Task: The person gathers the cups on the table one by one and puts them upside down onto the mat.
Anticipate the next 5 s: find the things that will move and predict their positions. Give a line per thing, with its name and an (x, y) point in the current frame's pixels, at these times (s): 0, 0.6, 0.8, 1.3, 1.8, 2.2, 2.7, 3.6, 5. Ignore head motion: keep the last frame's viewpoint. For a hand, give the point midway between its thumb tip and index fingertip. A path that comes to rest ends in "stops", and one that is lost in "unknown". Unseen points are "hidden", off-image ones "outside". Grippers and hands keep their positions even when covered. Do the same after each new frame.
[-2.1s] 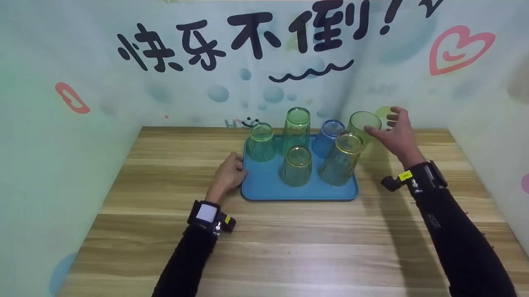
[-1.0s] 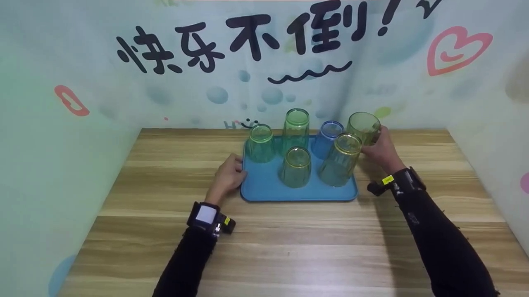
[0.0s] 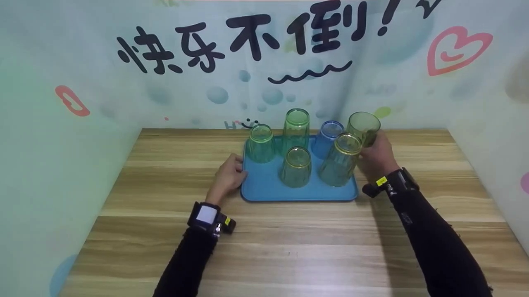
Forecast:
green transparent cup: (360, 132) (360, 132) (361, 132) (361, 132) (363, 129) (365, 119) (366, 110) (353, 93) (303, 104)
right hand: (357, 138) (355, 136) (355, 137) (357, 136) (361, 132) (363, 124) (360, 114) (346, 97) (303, 110)

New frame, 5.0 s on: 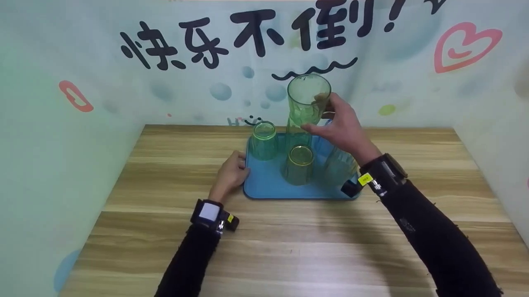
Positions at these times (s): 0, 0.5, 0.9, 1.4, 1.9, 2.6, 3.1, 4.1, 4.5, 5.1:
green transparent cup: (308, 101) (295, 109) (285, 117) (277, 125) (275, 131) (273, 138) (271, 143) (270, 158) (268, 161) (266, 165)
right hand: (307, 107) (297, 115) (289, 123) (283, 129) (282, 133) (280, 137) (276, 140) (272, 144) (270, 146) (265, 148)

